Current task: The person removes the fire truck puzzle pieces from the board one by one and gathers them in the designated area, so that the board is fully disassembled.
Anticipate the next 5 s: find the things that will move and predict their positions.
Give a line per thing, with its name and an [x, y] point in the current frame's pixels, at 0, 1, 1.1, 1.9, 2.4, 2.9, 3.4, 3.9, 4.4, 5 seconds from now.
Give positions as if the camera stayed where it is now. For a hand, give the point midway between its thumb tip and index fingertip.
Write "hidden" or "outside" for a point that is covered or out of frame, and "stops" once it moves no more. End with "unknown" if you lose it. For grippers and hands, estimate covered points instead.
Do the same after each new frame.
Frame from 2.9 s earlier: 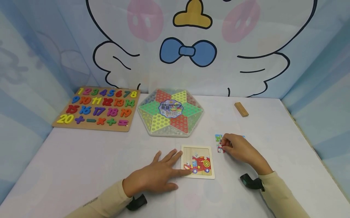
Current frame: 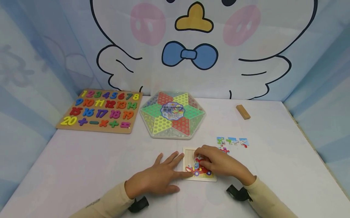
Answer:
red and blue puzzle piece with truck cab: [198, 162] [221, 147] [228, 145] [235, 153] stops
right hand: [198, 160] [221, 147] [230, 144] [235, 149] [235, 148] [235, 148] [235, 148] [234, 149] [235, 147] [211, 149]

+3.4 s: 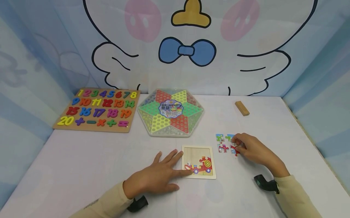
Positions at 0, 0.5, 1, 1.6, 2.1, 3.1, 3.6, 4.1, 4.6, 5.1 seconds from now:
right hand: [234, 146] [233, 146] [234, 144] [210, 147] [206, 163] [206, 160] [207, 159] [207, 159] [208, 159] [211, 156]

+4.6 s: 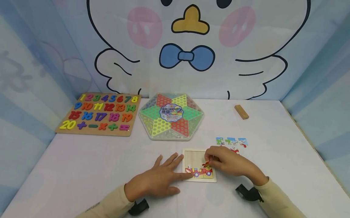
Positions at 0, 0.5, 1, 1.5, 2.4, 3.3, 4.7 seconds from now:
red puzzle piece with yellow hose reel: [207, 165] [209, 162] [249, 148] [249, 155] stops
right hand: [208, 162] [211, 159] [248, 148] [248, 151] [247, 149] [247, 151] [194, 166]

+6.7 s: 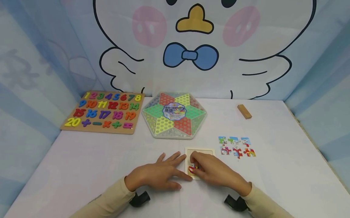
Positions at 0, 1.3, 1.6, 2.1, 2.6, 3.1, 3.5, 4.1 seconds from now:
red and yellow puzzle piece with truck bumper: [192, 170] [227, 153] [232, 164] [228, 163] stops
right hand: [193, 167] [229, 152] [232, 161] [228, 161] [227, 159] stops

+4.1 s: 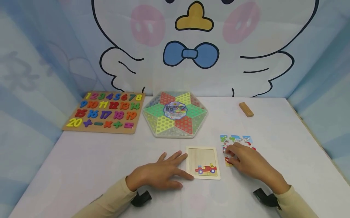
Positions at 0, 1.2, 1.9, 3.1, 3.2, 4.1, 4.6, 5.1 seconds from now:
red puzzle piece with blue front wheel: [201, 171] [201, 171] [199, 170] [199, 170] [199, 170] [200, 169] [226, 155] [242, 163]
right hand: [227, 157] [196, 170] [196, 171] [199, 170] [199, 169] [200, 168] [226, 156] [242, 163]

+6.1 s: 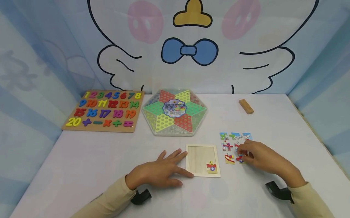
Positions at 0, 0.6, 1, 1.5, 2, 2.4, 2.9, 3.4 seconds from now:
right hand: [239, 158] [238, 157] [239, 159] [240, 159] [238, 160] [236, 157] [207, 160] [212, 169]

